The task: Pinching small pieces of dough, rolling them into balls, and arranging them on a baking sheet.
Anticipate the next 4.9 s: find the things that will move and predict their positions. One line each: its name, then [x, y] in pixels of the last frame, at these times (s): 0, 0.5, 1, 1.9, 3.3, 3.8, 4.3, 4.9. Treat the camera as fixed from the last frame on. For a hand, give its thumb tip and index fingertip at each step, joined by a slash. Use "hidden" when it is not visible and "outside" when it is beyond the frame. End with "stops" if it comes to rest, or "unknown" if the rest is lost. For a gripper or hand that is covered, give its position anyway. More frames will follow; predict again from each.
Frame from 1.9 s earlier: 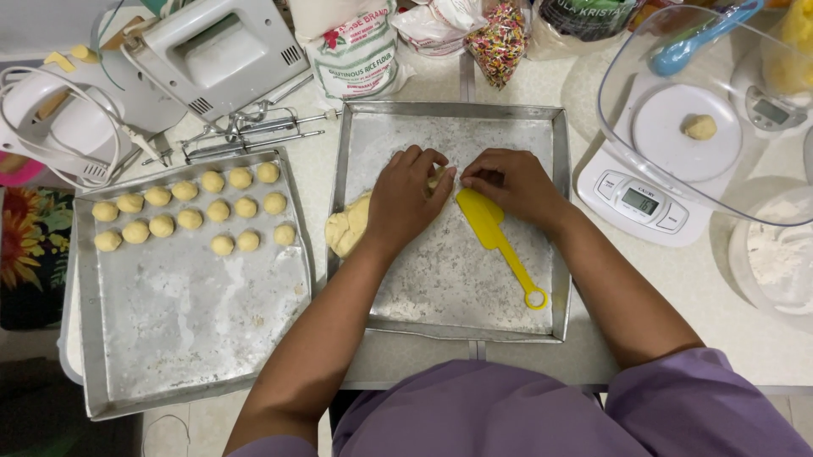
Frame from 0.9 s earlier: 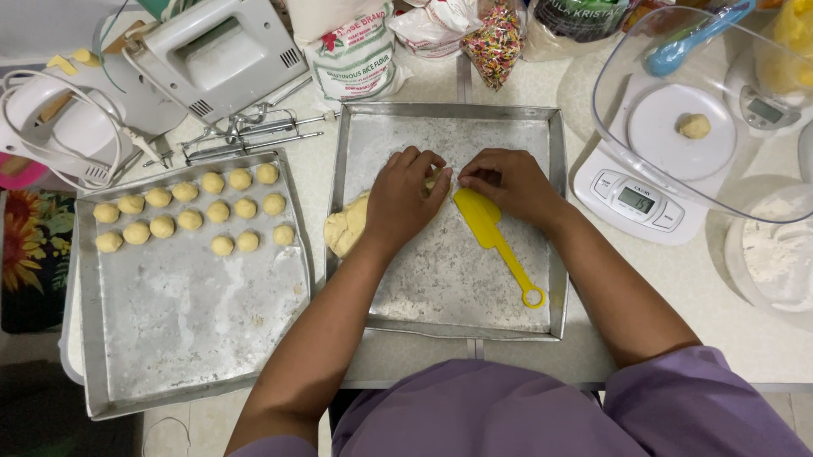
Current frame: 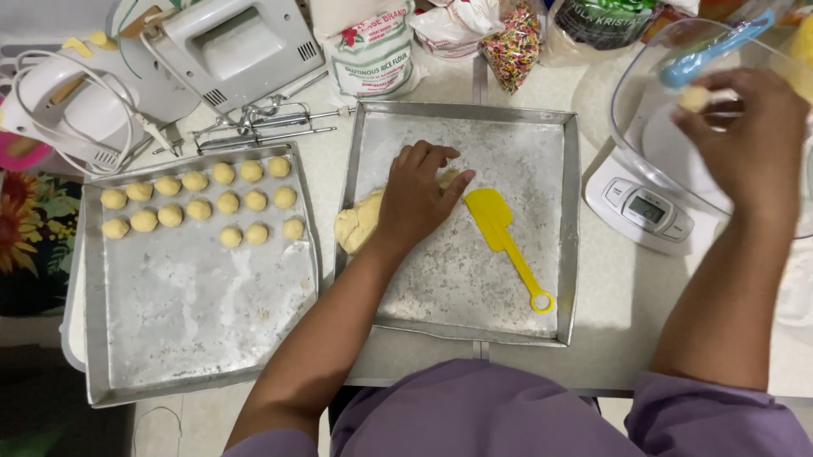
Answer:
round yellow dough ball: [694, 99] [464, 160] [467, 164] [466, 169] [468, 165] stops
left hand: [469, 175]/[455, 157] [462, 165]/[458, 152] [468, 166]/[457, 143] [462, 173]/[461, 159] [460, 169]/[460, 157] [464, 167]/[459, 155] [469, 165]/[465, 150] [470, 164]/[464, 133]
right hand: [674, 116]/[693, 86] [470, 175]/[470, 143] [465, 183]/[468, 152] [464, 185]/[468, 155] [471, 174]/[469, 151] [472, 171]/[466, 157] [469, 172]/[467, 147] [472, 173]/[475, 146]

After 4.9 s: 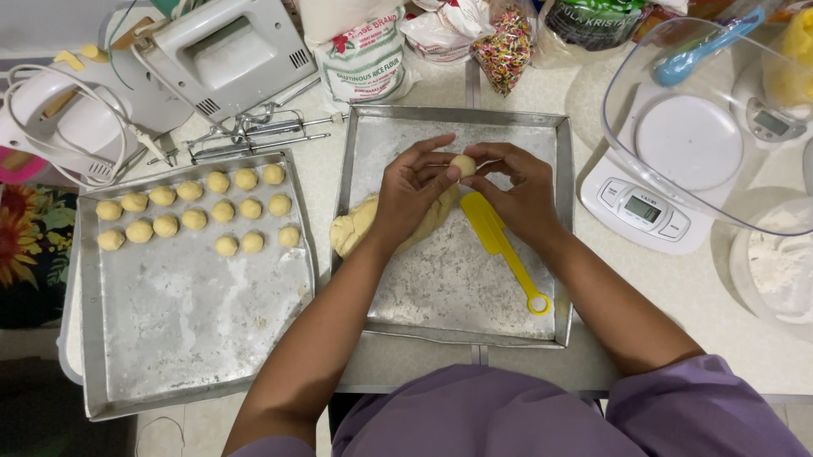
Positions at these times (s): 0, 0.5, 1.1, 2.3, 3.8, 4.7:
round yellow dough ball: [462, 165] [459, 159] [460, 170] [203, 254] hidden [198, 258]
left hand: [463, 167]/[456, 137] [461, 169]/[453, 140] [455, 165]/[457, 163] [195, 250]/[192, 246] [257, 251]/[243, 235] [204, 270]/[208, 249]
right hand: [465, 176]/[467, 149] [467, 171]/[469, 144] [461, 184]/[457, 157] [464, 189]/[456, 174] stops

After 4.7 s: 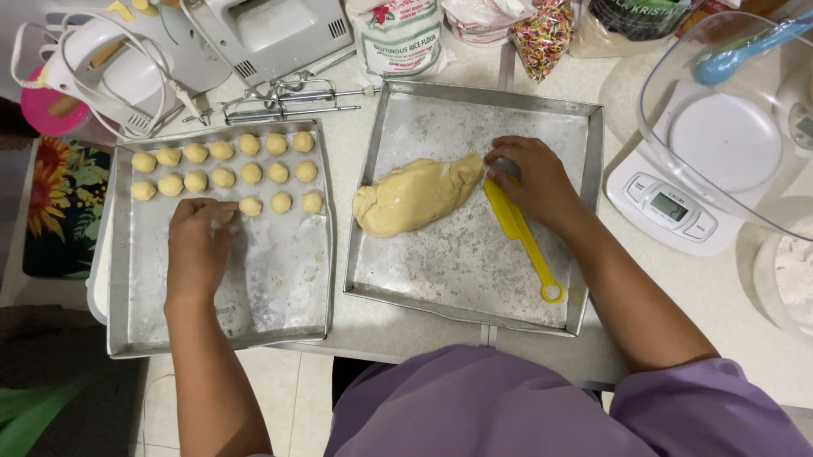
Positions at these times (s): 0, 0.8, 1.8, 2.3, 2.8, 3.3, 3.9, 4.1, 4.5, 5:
yellow plastic spatula: [523, 232] [523, 232] [523, 232] [523, 232] [537, 239] [513, 209] [462, 147] [458, 143] [488, 180] [548, 204]
left hand: [230, 227]/[236, 207] [478, 180]/[464, 155] [470, 182]/[477, 173] [470, 177]/[482, 170] [478, 186]/[478, 170] [479, 178]/[473, 173] [470, 172]/[468, 176] [469, 176]/[467, 174] [470, 170]/[465, 166] [470, 172]/[474, 149]
right hand: [493, 171]/[487, 158] [484, 173]/[469, 158] [486, 176]/[491, 170] [514, 165]/[516, 148] [515, 207]/[528, 184] [501, 169]/[499, 160] [474, 148]/[464, 152] [470, 143]/[464, 151] [497, 170]/[488, 177] [537, 148]/[546, 119]

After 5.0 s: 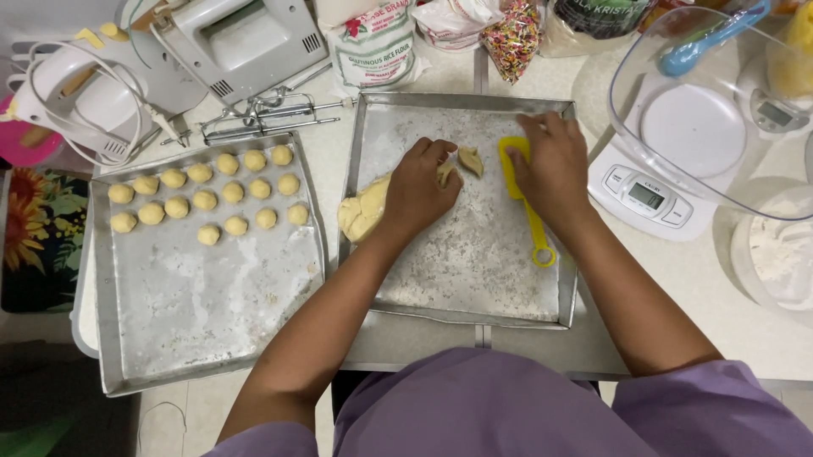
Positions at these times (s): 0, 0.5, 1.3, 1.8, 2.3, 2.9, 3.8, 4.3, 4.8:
irregular piece of yellow dough: [470, 161] [554, 113] [705, 126] stops
right hand: [514, 146]/[521, 117] [551, 117]/[553, 99] [499, 163]/[489, 154] [492, 164]/[485, 161] stops

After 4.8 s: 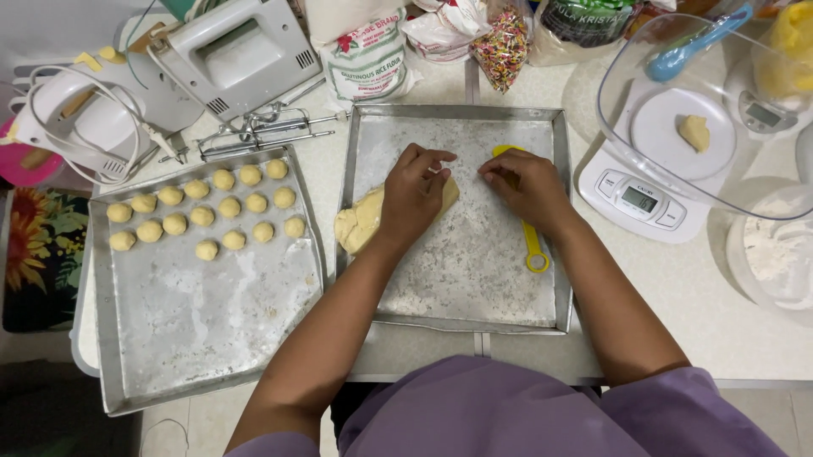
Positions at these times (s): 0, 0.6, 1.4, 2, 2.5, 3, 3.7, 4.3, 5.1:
yellow plastic spatula: [525, 212] [525, 212] [525, 212] [522, 202] [482, 164] [461, 153] [509, 213] [519, 207] [519, 207]
irregular piece of yellow dough: [695, 132] [602, 148] [488, 168] [478, 173] [475, 176] [466, 175] [468, 177] [651, 84] [695, 126]
left hand: [444, 170]/[453, 159] [463, 195]/[466, 163] [472, 180]/[458, 147] [464, 187]/[473, 171] [460, 187]/[473, 172] [459, 182]/[466, 172] [455, 185]/[467, 174] [450, 190]/[460, 158] [436, 179]/[457, 158]
right hand: [489, 174]/[481, 172] [704, 64]/[688, 56] [495, 178]/[483, 131] [500, 177]/[518, 150] [489, 159]/[485, 153] [473, 158]/[470, 159] [504, 168]/[503, 141] [640, 93]/[679, 56] [480, 180]/[473, 171]

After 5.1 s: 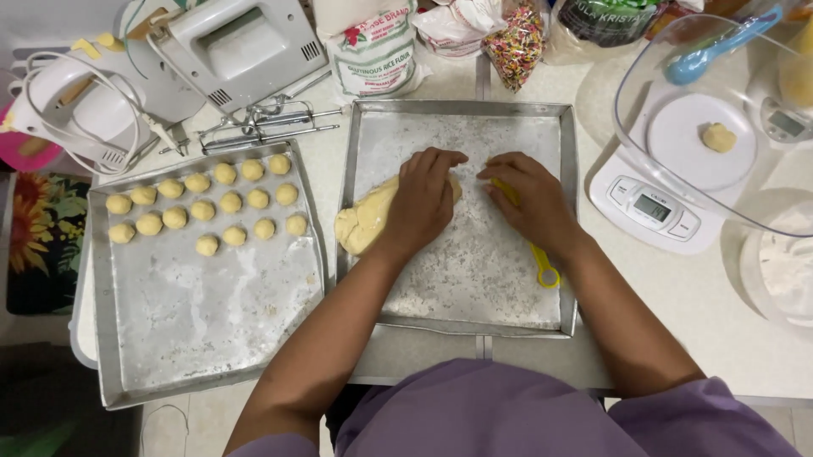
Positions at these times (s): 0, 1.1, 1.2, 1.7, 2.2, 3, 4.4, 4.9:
tiny scrap of yellow dough: hidden [494, 157] [493, 160] [490, 175] hidden hidden hidden hidden
right hand: [488, 186]/[481, 176] [512, 180]/[497, 167] [514, 179]/[497, 159] [496, 184]/[493, 179] [492, 187]/[490, 181] [539, 153]/[537, 159] [526, 181]/[509, 162] [484, 188]/[476, 183]

